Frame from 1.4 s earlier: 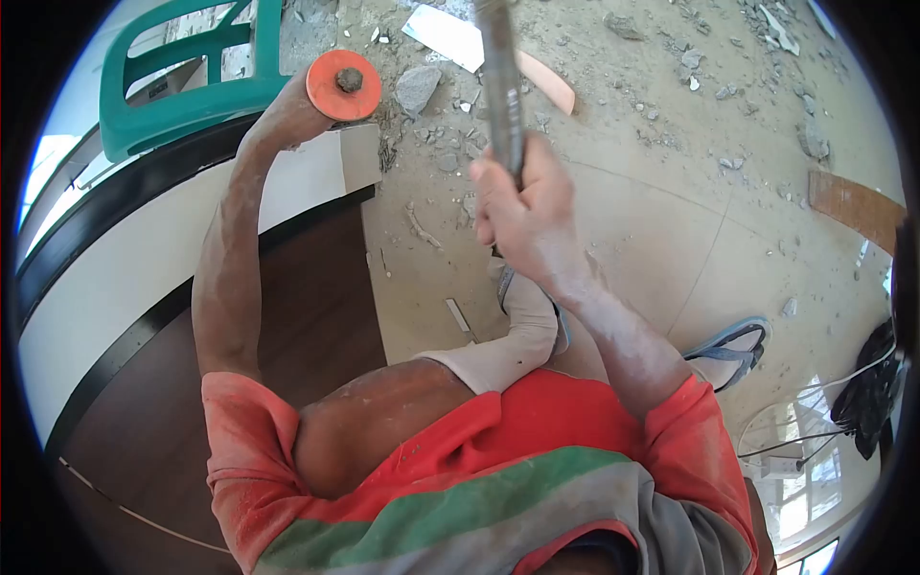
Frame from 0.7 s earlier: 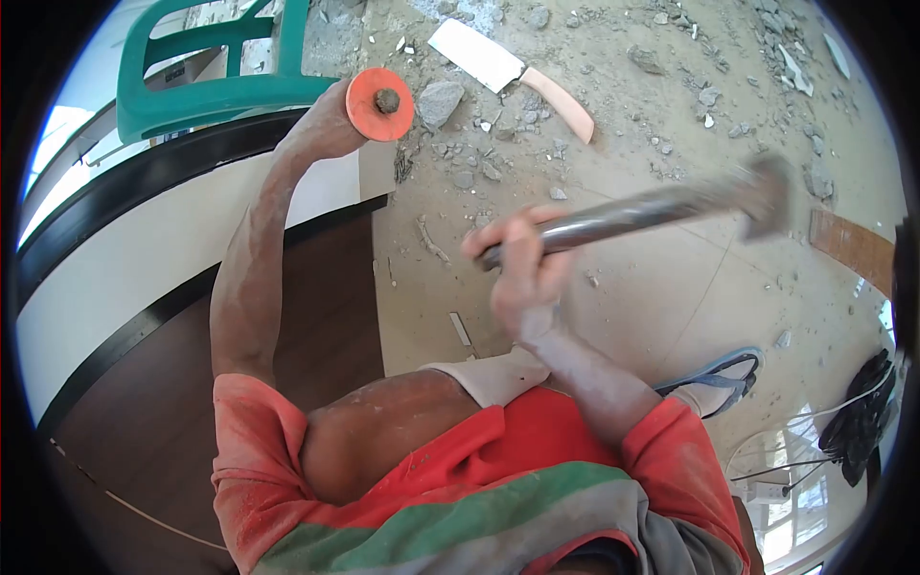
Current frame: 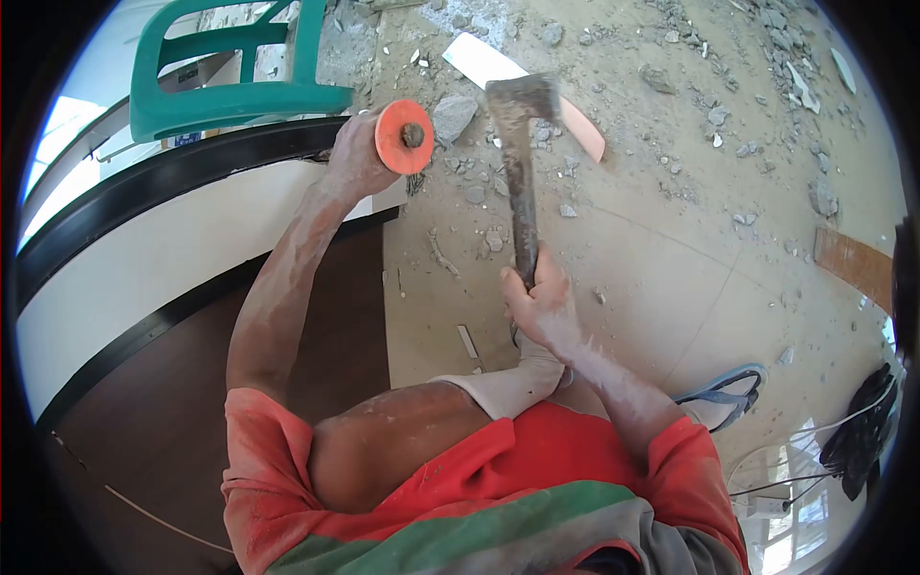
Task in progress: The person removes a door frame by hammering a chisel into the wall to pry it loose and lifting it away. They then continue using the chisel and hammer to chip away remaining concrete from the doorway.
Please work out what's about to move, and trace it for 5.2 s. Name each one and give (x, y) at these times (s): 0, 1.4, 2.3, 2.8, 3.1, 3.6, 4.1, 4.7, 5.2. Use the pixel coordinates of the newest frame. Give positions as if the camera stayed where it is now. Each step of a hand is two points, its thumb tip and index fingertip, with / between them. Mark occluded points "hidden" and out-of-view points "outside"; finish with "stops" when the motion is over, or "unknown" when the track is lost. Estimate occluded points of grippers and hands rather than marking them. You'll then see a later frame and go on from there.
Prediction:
steel chisel with orange hand guard: (395, 139) (391, 112) (392, 132) (394, 136) (395, 138) (396, 142) (397, 145) (394, 149) (381, 174)
metal-handled hammer: (520, 180) (780, 185) (740, 179) (676, 229) (594, 150) (685, 167) (720, 217) (449, 226) (596, 159)
left hand: (412, 150)/(407, 129) (406, 121)/(399, 110) (407, 141)/(400, 128) (404, 147)/(396, 132) (410, 144)/(402, 130) (408, 150)/(401, 134) (408, 155)/(404, 137) (414, 155)/(410, 132) (398, 181)/(397, 158)
right hand: (508, 273)/(519, 267) (772, 200)/(725, 157) (601, 191)/(584, 191) (626, 201)/(610, 199) (546, 215)/(543, 227) (621, 203)/(611, 197) (594, 203)/(588, 203) (451, 292)/(461, 288) (560, 214)/(564, 220)

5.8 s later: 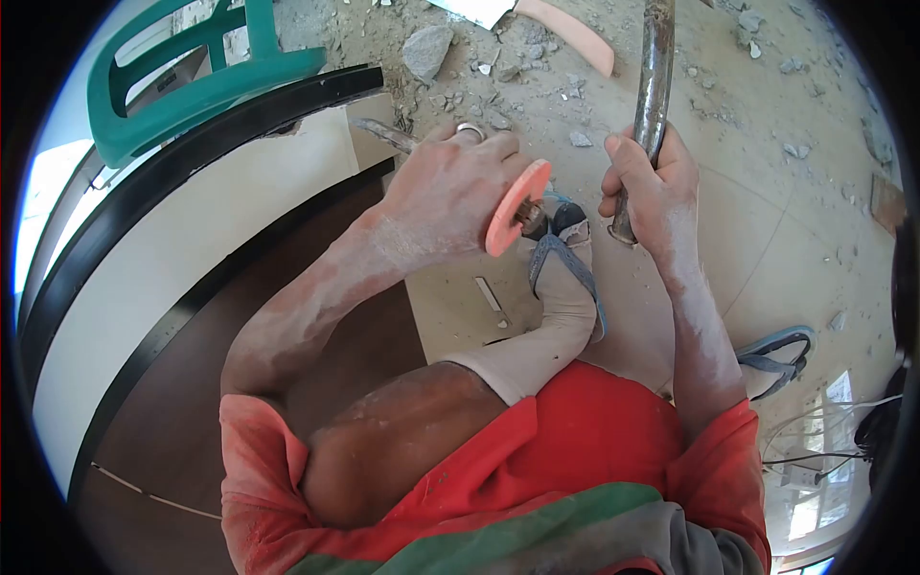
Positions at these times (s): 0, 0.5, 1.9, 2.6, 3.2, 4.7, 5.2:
steel chisel with orange hand guard: (482, 191) (391, 117) (282, 51) (281, 39) (282, 53) (297, 54) (300, 53)
metal-handled hammer: (653, 86) (671, 86) (615, 48) outside hidden hidden outside
left hand: (497, 223)/(518, 176) (411, 127)/(412, 95) outside/(300, 9) outside/(314, 4) outside/(311, 7) (339, 3)/(328, 11) (349, 4)/(333, 14)
right hand: (613, 138)/(621, 149) (629, 130)/(634, 145) (587, 96)/(601, 71) outside unknown

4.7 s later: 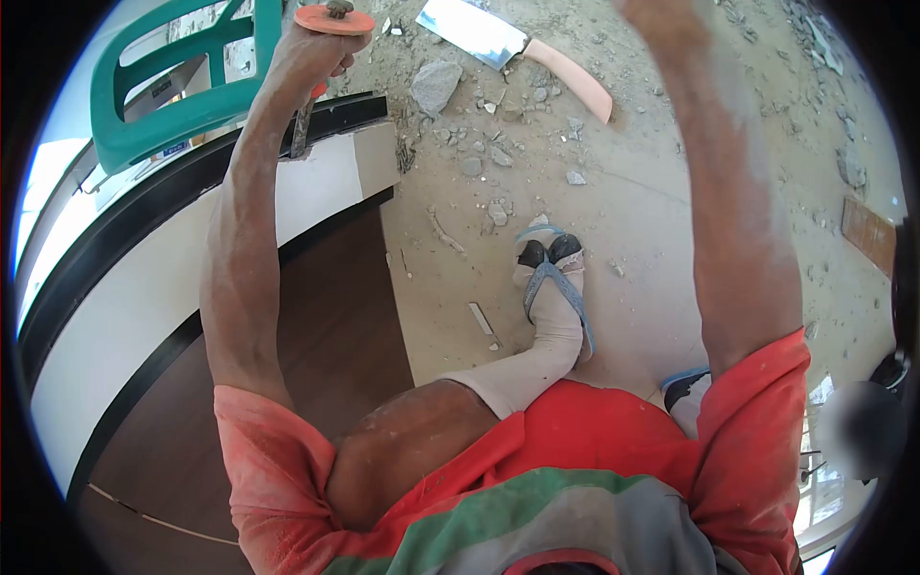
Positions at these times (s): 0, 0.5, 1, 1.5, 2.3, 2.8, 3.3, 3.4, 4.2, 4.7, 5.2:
steel chisel with orange hand guard: (318, 81) (320, 79) (321, 81) (321, 80) (329, 64) (329, 73) (329, 77) (327, 76) (335, 78) stops
metal-handled hammer: hidden (564, 35) (565, 11) (507, 13) hidden (771, 7) (801, 48) (516, 50) (689, 102) (795, 84) (797, 101)
left hand: (363, 33)/(350, 39) (373, 35)/(355, 43) (372, 38)/(355, 45) (372, 41)/(356, 48) (371, 42)/(351, 48) (375, 53)/(361, 52) (375, 53)/(358, 60) (372, 54)/(354, 60) (383, 62)/(361, 69) (374, 69)/(357, 62) (377, 77)/(361, 60)
right hand: outside (539, 17)/(543, 30) (515, 55)/(521, 64) (513, 61)/(523, 70) outside outside (645, 18)/(630, 33) (517, 130)/(522, 130) (651, 68)/(648, 68) (594, 95)/(597, 94) (636, 77)/(623, 80)

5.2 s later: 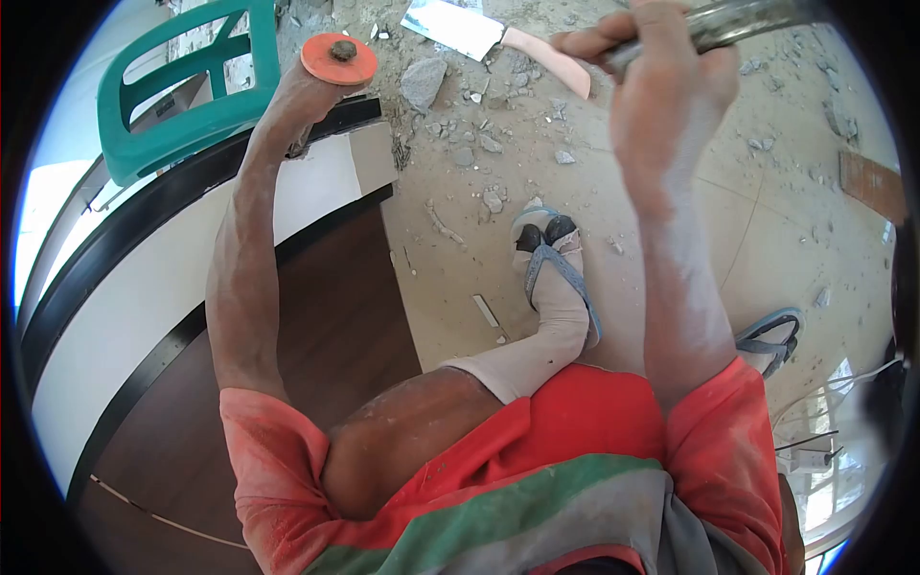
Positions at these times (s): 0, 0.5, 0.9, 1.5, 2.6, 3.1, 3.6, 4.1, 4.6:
steel chisel with orange hand guard: (329, 81) (331, 79) (337, 80) (340, 81) (346, 88) (348, 91) (397, 163) (404, 136) (368, 72)
metal-handled hammer: (740, 20) (689, 48) (710, 16) (503, 91) (648, 62) (413, 130) (585, 82) (636, 106) (637, 55)
left hand: (363, 76)/(348, 62) (360, 77)/(345, 68) (367, 85)/(351, 65) (363, 81)/(351, 63) (366, 83)/(350, 71) (374, 89)/(360, 74) (422, 173)/(422, 146) (429, 140)/(425, 117) (399, 64)/(381, 65)
right hand: (577, 28)/(570, 36) (519, 102)/(516, 104) (628, 44)/(621, 46) (491, 178)/(510, 172) (481, 121)/(494, 111) (458, 185)/(475, 171) (554, 134)/(565, 133) (607, 136)/(613, 142) (600, 89)/(606, 99)

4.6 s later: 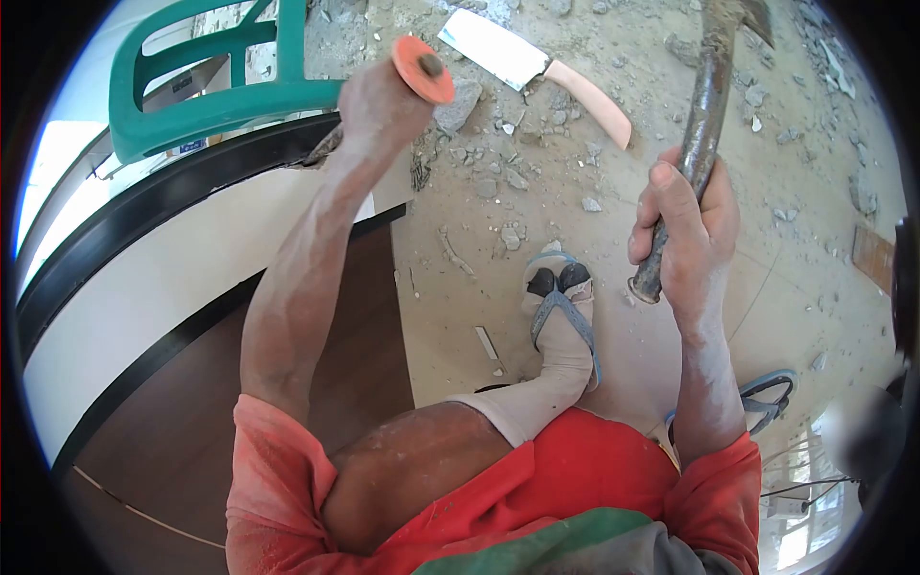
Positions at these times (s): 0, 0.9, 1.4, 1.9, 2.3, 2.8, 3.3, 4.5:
steel chisel with orange hand guard: (402, 86) (368, 102) (372, 109) (372, 111) (371, 113) stops
metal-handled hammer: (703, 129) (726, 76) (744, 173) (643, 173) (791, 199) (707, 205) (578, 161) (753, 137)
left hand: (437, 83)/(417, 80) (396, 95)/(383, 83) (401, 105)/(384, 90) (399, 108)/(385, 94) (401, 111)/(384, 97) (403, 116)/(385, 96) (399, 116)/(387, 93) (396, 120)/(386, 99)
right hand: (662, 161)/(661, 168) (630, 99)/(620, 112) (578, 162)/(581, 166) (567, 200)/(572, 196) (668, 165)/(669, 162) (555, 205)/(566, 200) (514, 237)/(527, 233) (656, 187)/(663, 187)

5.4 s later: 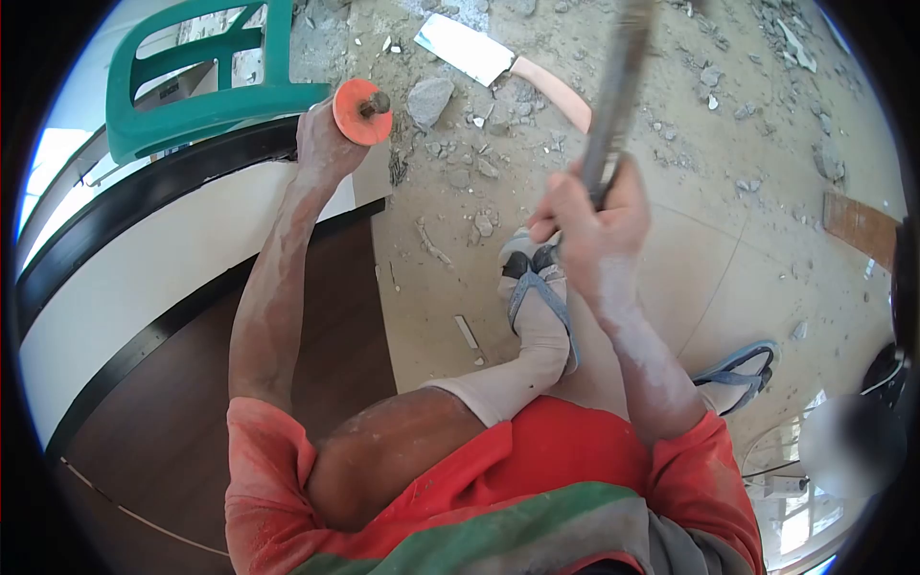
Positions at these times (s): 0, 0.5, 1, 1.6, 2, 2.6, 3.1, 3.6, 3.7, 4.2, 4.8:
steel chisel with orange hand guard: (354, 116) (356, 118) (356, 120) (353, 195) (447, 196) (392, 168) (369, 193) (372, 189) (370, 188) (409, 272) (431, 252)
metal-handled hammer: (618, 93) (683, 108) (761, 123) (654, 129) (647, 124) (672, 138) (657, 136) (635, 135) (633, 131) (630, 112) (630, 112)
left hand: (376, 116)/(367, 100) (380, 116)/(370, 101) (377, 119)/(368, 104) (374, 191)/(372, 168) (463, 223)/(475, 201) (416, 178)/(416, 155) (396, 216)/(400, 196) (395, 207)/(403, 190) (396, 207)/(403, 192) (442, 306)/(444, 295) (457, 255)/(448, 236)
right hand: (572, 176)/(576, 167) (598, 166)/(605, 162) (619, 154)/(622, 156) (587, 183)/(593, 184) (606, 174)/(608, 176) (634, 170)/(635, 172) (616, 177)/(620, 181) (606, 178)/(616, 192) (607, 180)/(625, 191) (430, 156)/(441, 150) (523, 77)/(530, 59)

